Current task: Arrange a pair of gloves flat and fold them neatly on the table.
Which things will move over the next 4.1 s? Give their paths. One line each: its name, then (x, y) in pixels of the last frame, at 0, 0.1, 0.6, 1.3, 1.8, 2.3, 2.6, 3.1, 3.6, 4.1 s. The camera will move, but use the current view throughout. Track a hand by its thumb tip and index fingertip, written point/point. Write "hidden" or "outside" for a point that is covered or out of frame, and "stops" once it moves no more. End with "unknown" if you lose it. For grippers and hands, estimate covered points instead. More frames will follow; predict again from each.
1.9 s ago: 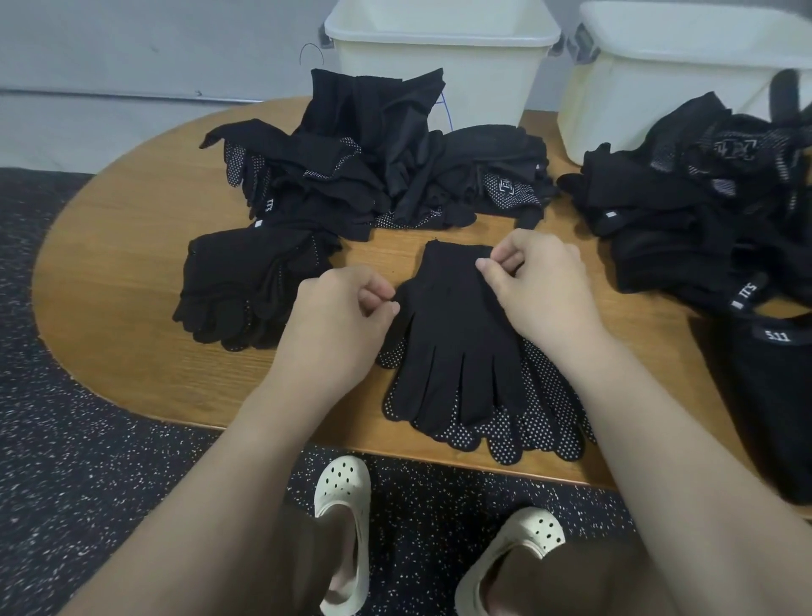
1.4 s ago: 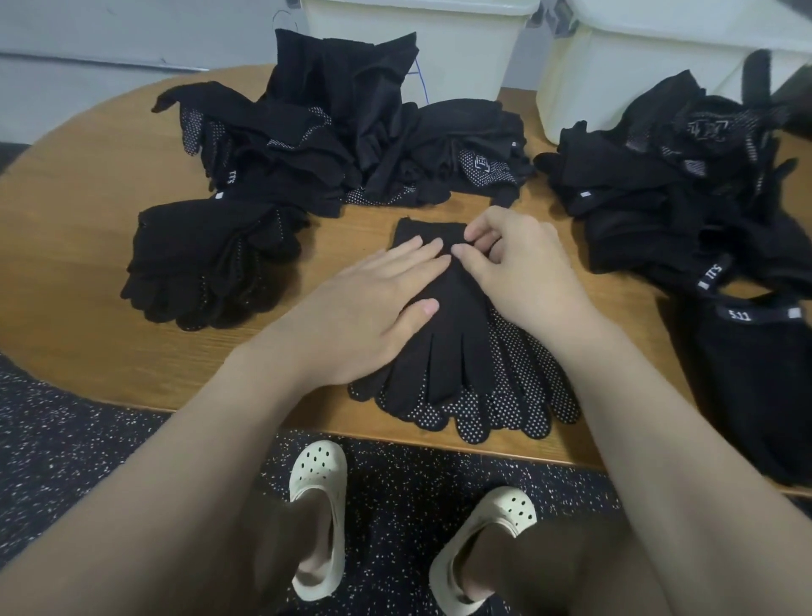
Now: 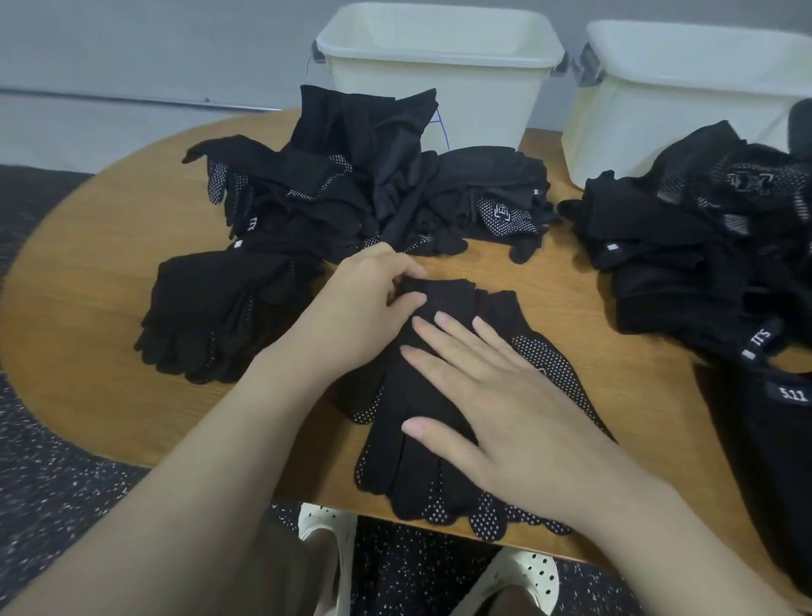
black glove with white grip dots: (425, 387) (427, 371) (430, 375) (433, 412) (441, 430) (409, 436) (418, 434) (419, 425) (419, 430) (455, 405)
left hand: (419, 293)/(423, 273) (419, 292)/(423, 275) (416, 299)/(418, 289) (404, 372)/(413, 351) (429, 487)/(411, 470) (402, 466)/(407, 358) (415, 470)/(391, 340) (408, 406)/(412, 372) (405, 402)/(394, 393) (427, 389)/(442, 358)
right hand: (404, 417)/(398, 335) (398, 430)/(386, 351) outside (481, 381)/(489, 324) (480, 370)/(475, 336) (424, 467)/(430, 368) (444, 486)/(472, 360) (429, 411)/(432, 359) (433, 410)/(444, 401) (479, 382)/(481, 380)

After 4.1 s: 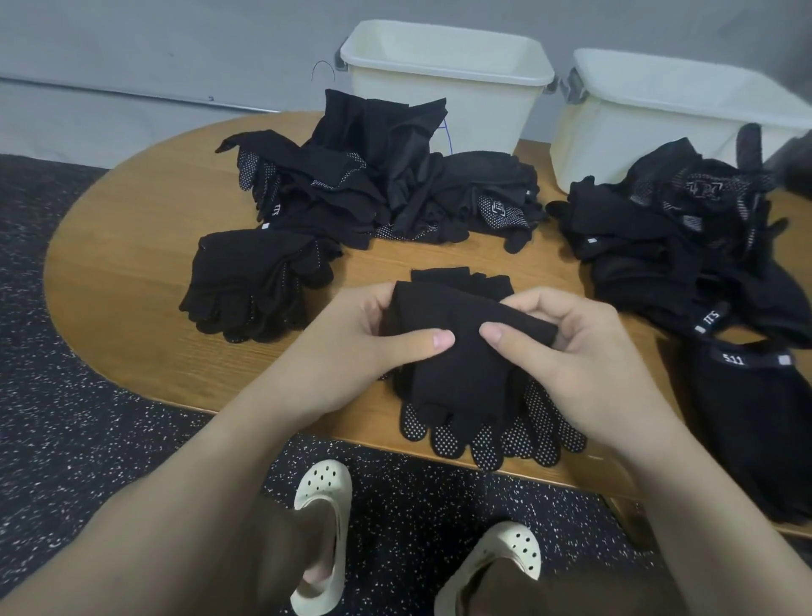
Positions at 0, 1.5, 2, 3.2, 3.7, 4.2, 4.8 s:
black glove with white grip dots: (463, 353) (234, 237) (239, 252) (249, 238) (246, 258) stops
black glove with white grip dots: (304, 160) (304, 160) (304, 160) (304, 160) (289, 158) (284, 118) (456, 207)
left hand: (441, 339)/(453, 316) (205, 226)/(209, 224) (174, 224)/(170, 224) (219, 235)/(238, 204) (237, 231)/(265, 223) (243, 233)/(257, 218) (323, 223)/(386, 259)
right hand: (485, 331)/(486, 331) (265, 229)/(272, 220) (279, 234)/(310, 213) (284, 199)/(299, 188) (280, 152)/(288, 148) (309, 55)/(324, 88) (509, 152)/(458, 169)

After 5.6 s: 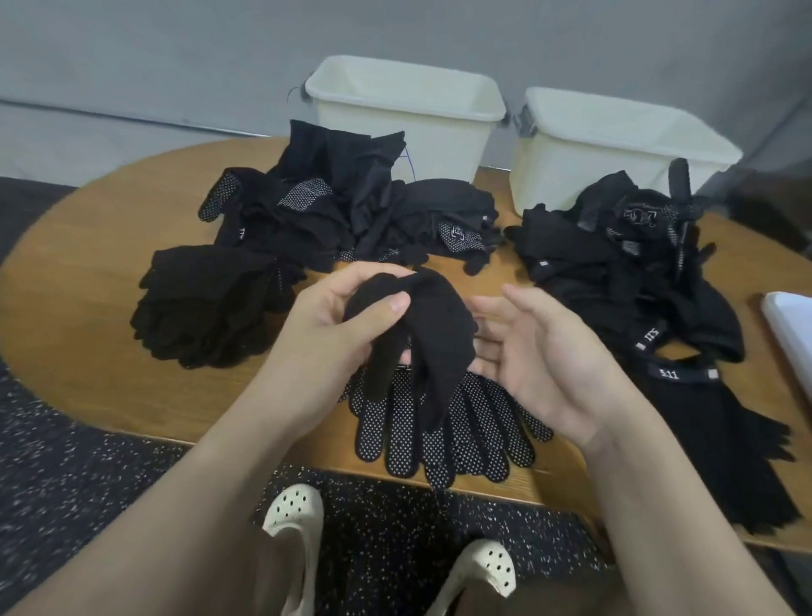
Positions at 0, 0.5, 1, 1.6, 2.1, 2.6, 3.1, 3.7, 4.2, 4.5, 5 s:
black glove with white grip dots: (425, 330) (409, 362) (403, 366) (425, 370) (409, 399) (416, 374) (410, 375) (410, 380) (410, 380) (411, 378) (405, 367)
left hand: (407, 299)/(415, 283) (366, 271)/(400, 313) (391, 303)/(390, 326) (392, 308)/(383, 333) (362, 287)/(340, 332) (393, 319)/(383, 323) (370, 317)/(364, 326) (363, 317)/(356, 333) (392, 308)/(378, 308) (393, 310)/(381, 312) (378, 300)/(371, 300)
right hand: (489, 297)/(447, 309) (455, 296)/(448, 290) (429, 330)/(413, 341) (445, 325)/(441, 341) (443, 356)/(429, 358) (448, 327)/(458, 336) (443, 323)/(448, 337) (430, 317)/(444, 338) (428, 317)/(445, 317) (435, 316)/(444, 327) (432, 305)/(440, 320)

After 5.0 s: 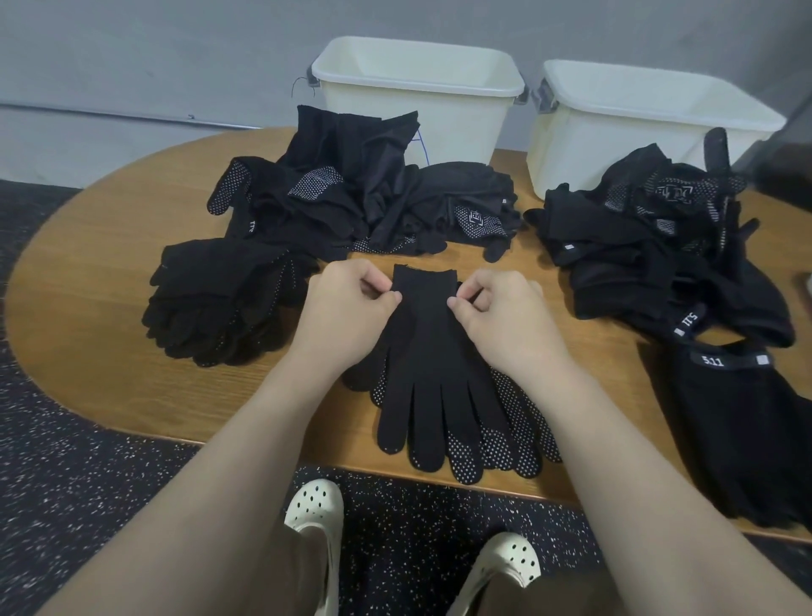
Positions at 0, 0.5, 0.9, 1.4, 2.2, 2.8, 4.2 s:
black glove with white grip dots: (426, 359) (428, 363) (421, 362) (421, 362) (422, 363) (428, 370) (434, 384)
left hand: (395, 290)/(388, 291) (388, 337)/(373, 321) (365, 329)/(359, 342) (377, 310)/(397, 290) (408, 307)/(412, 289) (423, 300)/(413, 296) (418, 401)/(433, 385)
right hand: (452, 294)/(461, 309) (447, 301)/(460, 290) (447, 329)/(456, 308) (454, 338)/(454, 311) (428, 468)/(401, 401) (432, 496)/(404, 462) (478, 342)/(469, 339)

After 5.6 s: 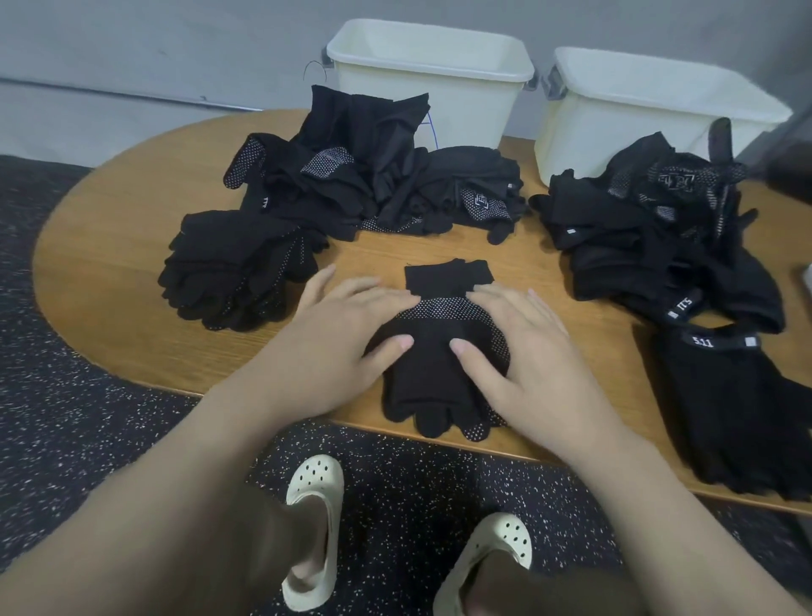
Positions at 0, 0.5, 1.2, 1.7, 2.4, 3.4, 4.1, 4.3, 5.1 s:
black glove with white grip dots: (431, 358) (433, 362) (437, 310) (353, 241) (186, 178) (215, 235) (216, 239) (228, 235) (228, 235)
black glove with white grip dots: (274, 161) (274, 161) (274, 161) (274, 161) (274, 161) (274, 161) (274, 161) (274, 161) (254, 46)
left hand: (409, 333)/(419, 293) (424, 350)/(423, 308) (419, 291)/(420, 274) (340, 249)/(345, 241) (160, 185)/(160, 190) (194, 195)/(211, 165) (214, 232)/(220, 198) (204, 224)/(216, 198) (186, 190)/(216, 175)
right hand: (459, 338)/(466, 297) (437, 345)/(436, 307) (464, 282)/(465, 290) (381, 257)/(371, 226) (233, 194)/(232, 173) (231, 213)/(237, 183) (236, 248)/(239, 211) (261, 180)/(261, 150) outside/(270, 3)

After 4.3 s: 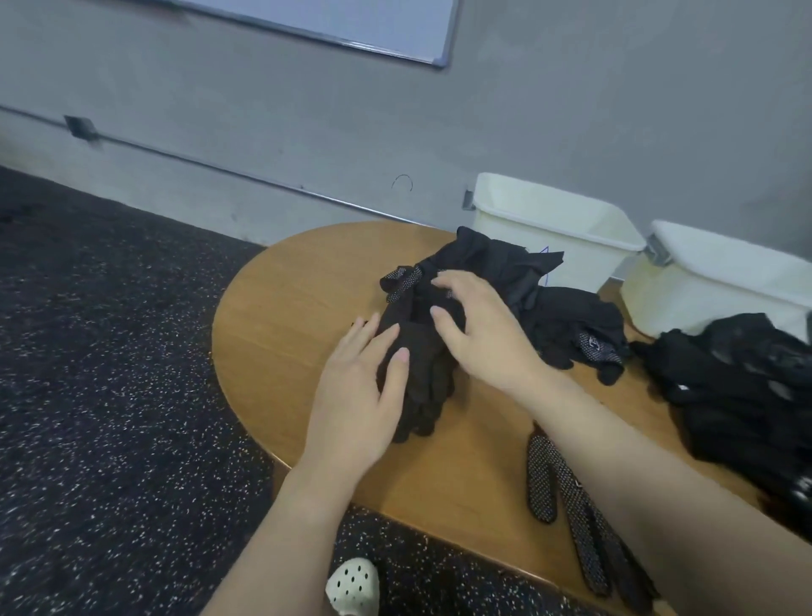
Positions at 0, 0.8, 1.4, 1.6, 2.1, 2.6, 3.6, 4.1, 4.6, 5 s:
black glove with white grip dots: (421, 285) (452, 210) (627, 308) (636, 383) (599, 424) (595, 449) (616, 422) (631, 414) (660, 419) (668, 436)
left hand: (400, 347)/(398, 319) (409, 325)/(416, 307) (612, 374)/(577, 329) (611, 387)/(617, 411) (595, 395)/(601, 397) (605, 424)/(602, 427) (629, 393)/(599, 364) (618, 371)/(607, 380) (629, 356)/(637, 367) (653, 406)/(656, 416)
right hand: (436, 309)/(433, 283) (483, 180)/(476, 186) (687, 262)/(666, 264) (691, 347)/(684, 344) (673, 425)/(667, 413) (618, 434)/(614, 426) (639, 412)/(639, 410) (664, 405)/(689, 387) (665, 396)/(665, 380) (706, 407)/(696, 400)

